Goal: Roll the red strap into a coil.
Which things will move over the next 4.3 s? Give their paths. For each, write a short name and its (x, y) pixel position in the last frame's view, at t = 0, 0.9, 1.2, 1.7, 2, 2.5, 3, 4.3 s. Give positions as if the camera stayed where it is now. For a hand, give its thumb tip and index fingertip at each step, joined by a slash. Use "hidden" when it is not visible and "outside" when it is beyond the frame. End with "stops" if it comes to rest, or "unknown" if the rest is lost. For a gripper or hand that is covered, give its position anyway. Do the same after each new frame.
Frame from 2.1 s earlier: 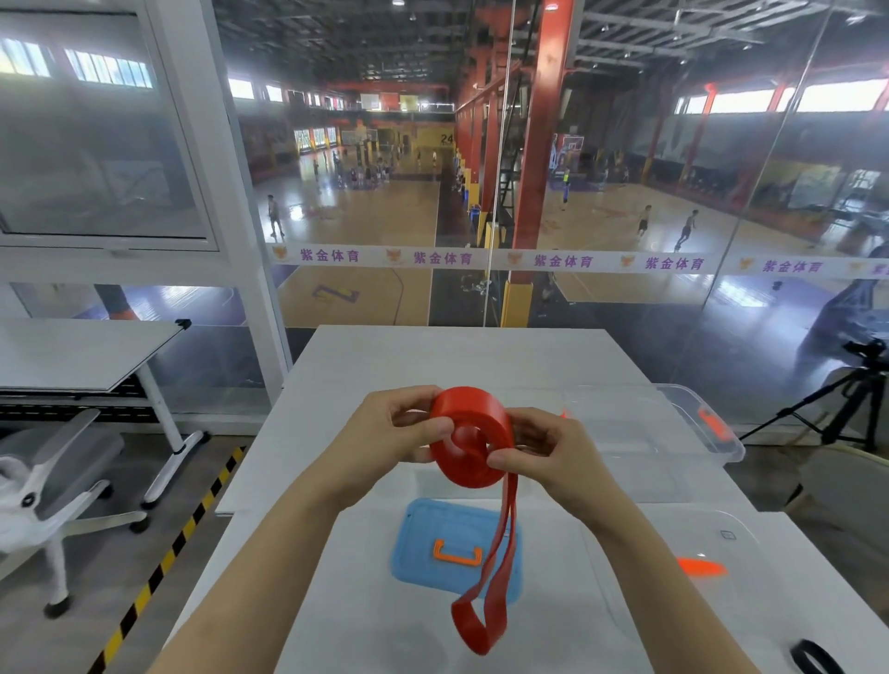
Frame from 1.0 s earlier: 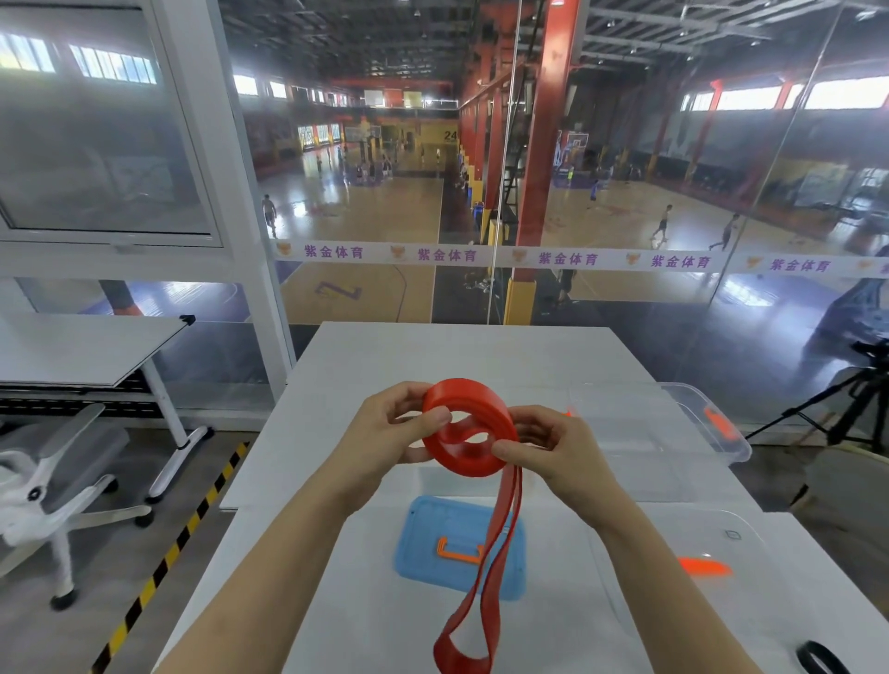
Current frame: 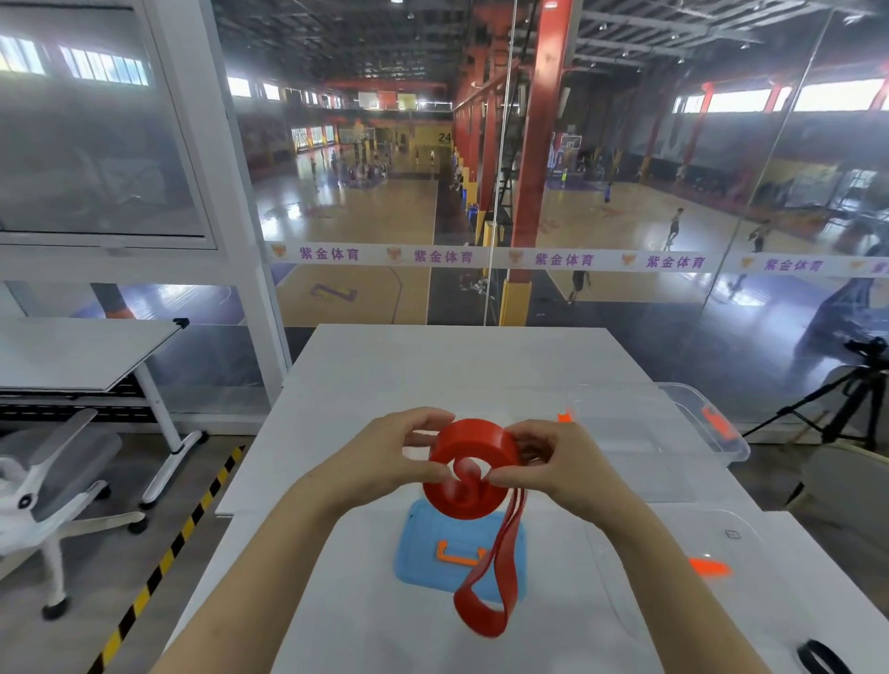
red strap: (471, 471) (468, 466) (480, 451) (477, 474) (475, 459) (469, 465) (472, 470) (433, 459)
left hand: (460, 472)/(463, 423) (470, 454)/(470, 423) (454, 433)/(460, 411) (467, 460)/(469, 433) (450, 447)/(458, 424) (463, 444)/(462, 417) (456, 452)/(446, 413) (406, 438)/(419, 441)
right hand: (485, 475)/(491, 443) (480, 465)/(480, 430) (501, 463)/(504, 432) (482, 471)/(484, 435) (500, 469)/(500, 434) (484, 460)/(484, 423) (496, 456)/(509, 435) (471, 462)/(481, 444)

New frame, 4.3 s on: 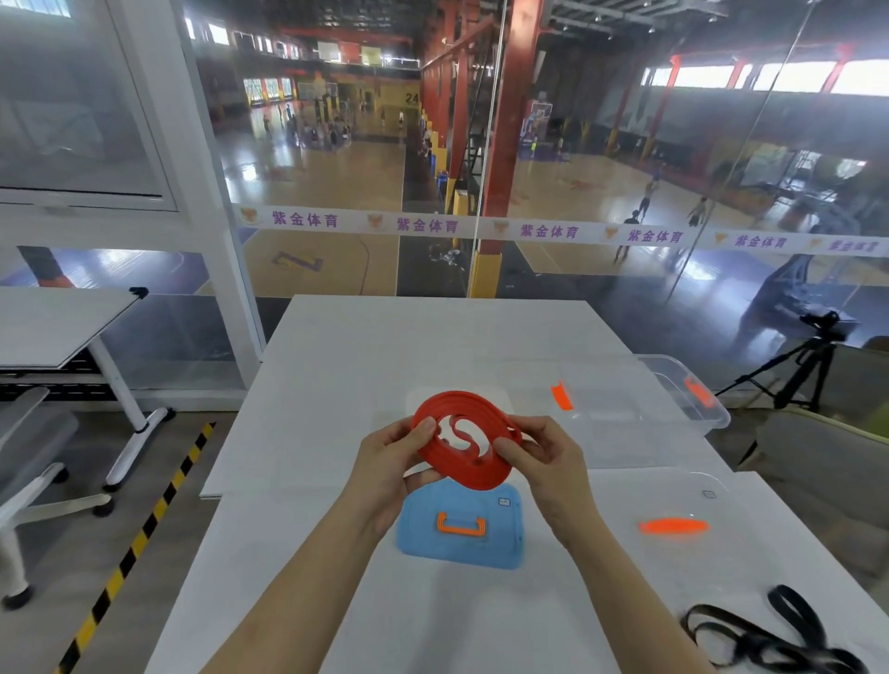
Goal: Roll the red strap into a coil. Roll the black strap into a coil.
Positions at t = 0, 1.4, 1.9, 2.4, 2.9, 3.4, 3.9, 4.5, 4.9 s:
red strap: (467, 441) (450, 402) (441, 426) (436, 444) (435, 446) (435, 442) (433, 431) stops
left hand: (435, 420)/(445, 422) (415, 391)/(418, 403) (421, 410)/(404, 397) (424, 414)/(409, 397) (424, 413)/(408, 397) (423, 417)/(406, 399) (440, 434)/(429, 416) (549, 531)/(536, 506) (675, 629)/(646, 599)
right hand: (499, 442)/(507, 423) (468, 394)/(465, 391) (454, 416)/(454, 417) (449, 432)/(448, 432) (447, 433)/(447, 433) (450, 422)/(455, 425) (480, 430)/(480, 424) (603, 526)/(599, 514) (737, 609)/(725, 597)

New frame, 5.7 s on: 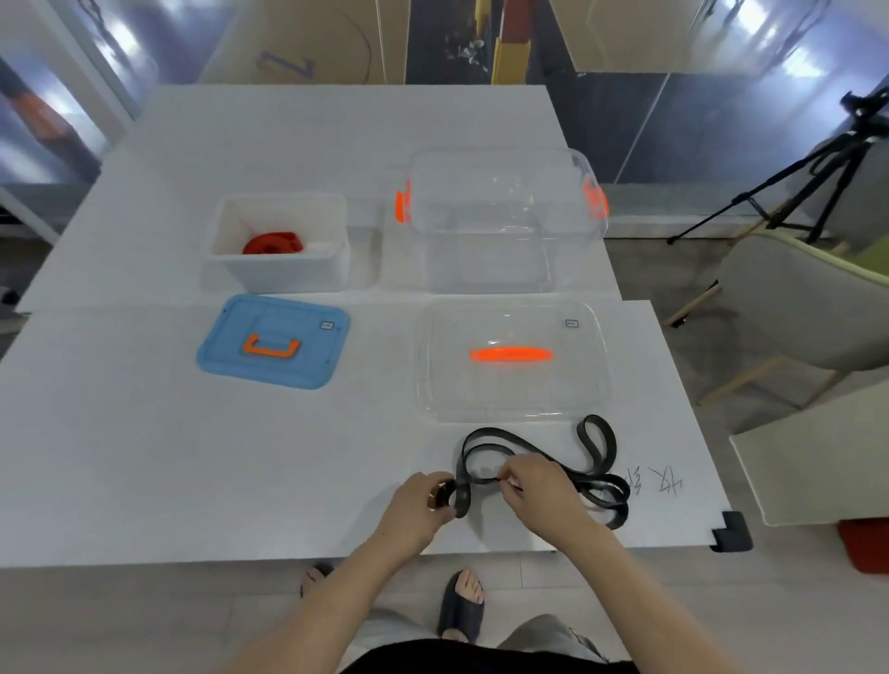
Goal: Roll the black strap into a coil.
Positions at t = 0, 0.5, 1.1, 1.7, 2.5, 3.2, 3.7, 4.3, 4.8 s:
black strap: (539, 471) (538, 460) (574, 448) (574, 454) (549, 442) (572, 423) (569, 434) (562, 427) (577, 429)
left hand: (454, 512)/(457, 484) (491, 399)/(504, 380) (529, 337)/(540, 313) (516, 351)/(526, 314) (533, 311)/(550, 285) (483, 320)/(531, 301) (533, 388)/(523, 376) (527, 351)/(540, 344) (545, 382)/(533, 375)
right hand: (504, 479)/(502, 478) (554, 423)/(546, 415) (577, 392)/(577, 383) (592, 378)/(598, 343) (555, 378)/(567, 353) (559, 371)/(574, 359) (544, 385)/(553, 376) (550, 395)/(571, 371) (580, 370)/(594, 357)

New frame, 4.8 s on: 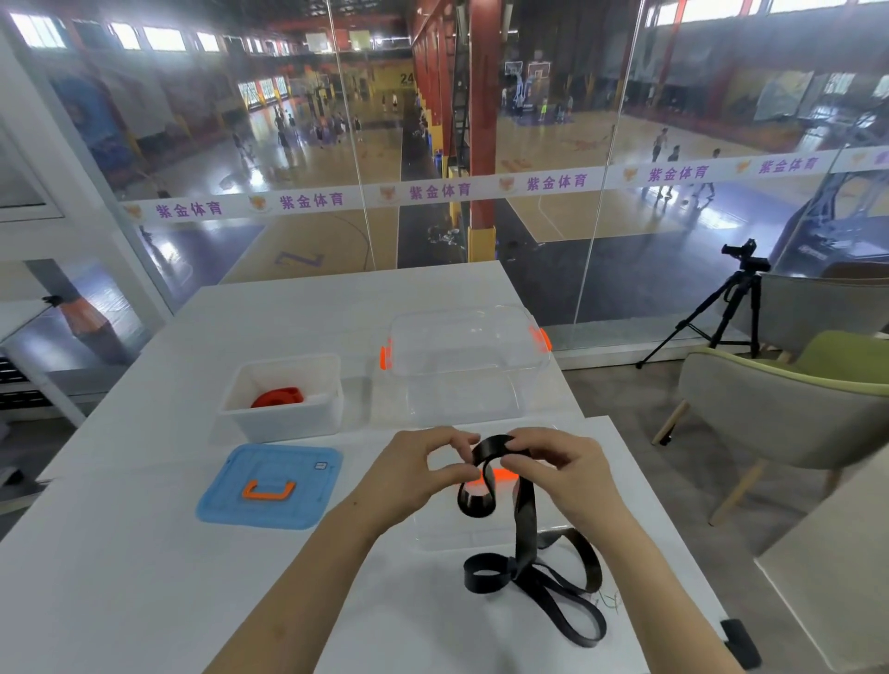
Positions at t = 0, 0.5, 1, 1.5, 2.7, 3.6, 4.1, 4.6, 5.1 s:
black strap: (517, 514) (517, 510) (503, 507) (500, 483) (505, 467) (503, 461) (503, 464) (498, 462) (501, 455)
left hand: (480, 472)/(469, 468) (480, 459)/(487, 428) (462, 429)/(470, 404) (451, 413)/(457, 394) (455, 440)/(456, 424) (470, 433)/(469, 412) (473, 434)/(487, 421) (463, 433)/(473, 413) (464, 437)/(472, 421)
right hand: (506, 461)/(508, 447) (503, 467)/(509, 450) (495, 484)/(509, 457) (510, 463)/(508, 447) (517, 444)/(518, 428) (515, 443)/(519, 430) (509, 450)/(507, 427) (513, 460)/(519, 440) (518, 452)/(528, 435)

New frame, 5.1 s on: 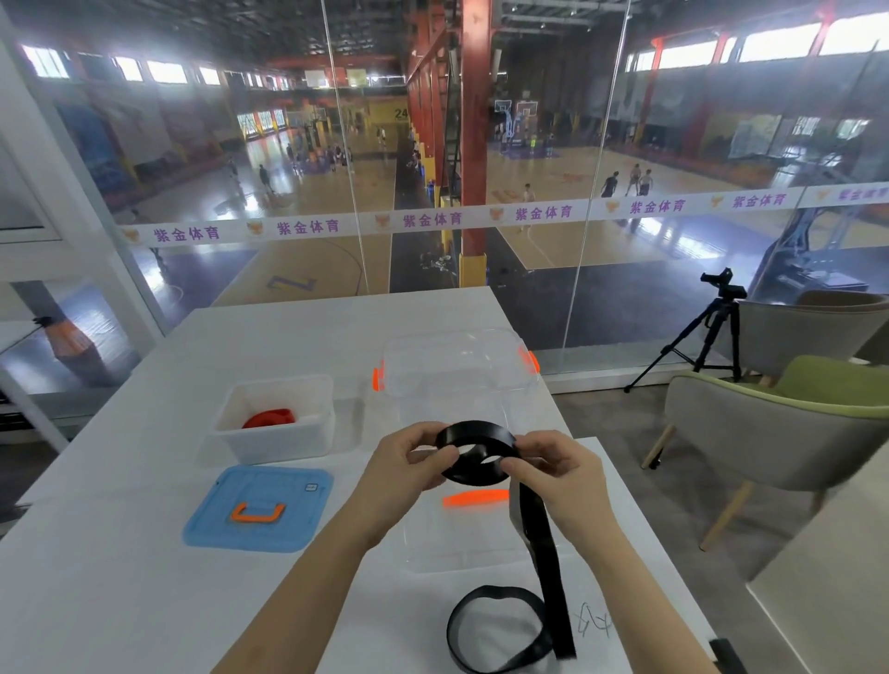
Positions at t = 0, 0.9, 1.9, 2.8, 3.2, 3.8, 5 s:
black strap: (489, 467) (489, 476) (490, 455) (493, 441) (490, 440) (494, 450) (490, 463)
left hand: (454, 450)/(461, 434) (465, 459)/(473, 437) (469, 421)/(482, 410) (460, 401)/(474, 388) (458, 408)/(471, 393) (478, 431)/(489, 417) (480, 450)/(487, 418)
right hand: (505, 465)/(514, 448) (502, 468)/(499, 445) (524, 444)/(527, 419) (514, 447)/(516, 420) (513, 451)/(505, 427) (511, 459)/(507, 431) (510, 464)/(501, 442)

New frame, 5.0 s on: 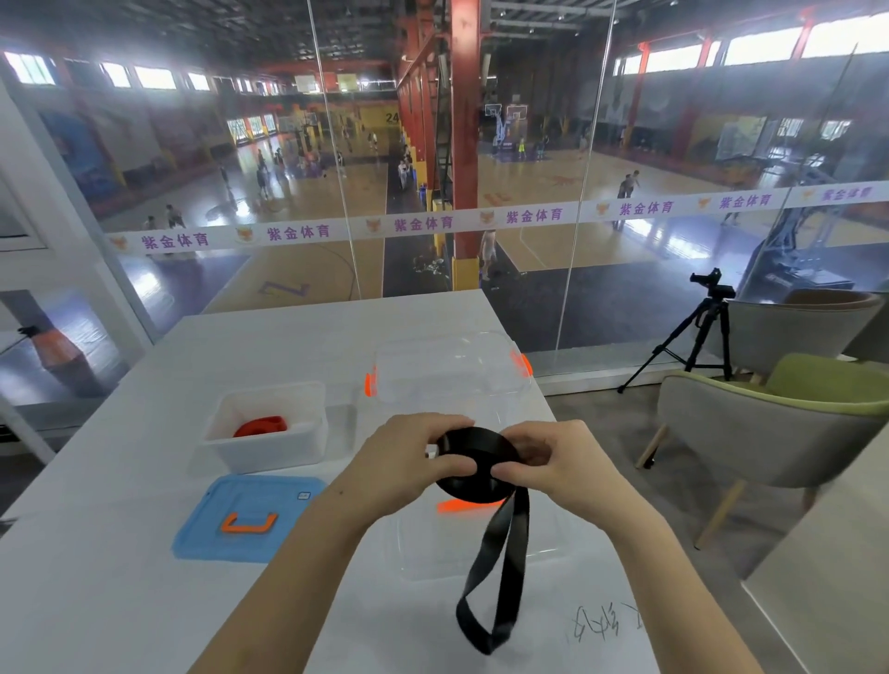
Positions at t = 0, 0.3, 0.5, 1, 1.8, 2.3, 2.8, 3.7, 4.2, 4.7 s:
black strap: (481, 470) (483, 458) (486, 448) (480, 460) (480, 455) (478, 474) (477, 486) (477, 487) (468, 475) (444, 439)
left hand: (470, 456)/(477, 424) (456, 437)/(467, 420) (455, 437)/(463, 414) (461, 442)/(474, 431) (453, 439)/(464, 420) (463, 453)/(470, 439) (470, 471)/(482, 449) (475, 473)/(481, 442) (446, 453)/(463, 449) (404, 415)/(420, 401)
right hand: (500, 470)/(491, 449) (505, 469)/(499, 440) (516, 463)/(510, 436) (503, 468)/(495, 437) (508, 466)/(501, 435) (500, 478)/(492, 448) (497, 486)/(488, 463) (497, 482)/(493, 467) (521, 477)/(515, 455) (554, 480)/(542, 456)

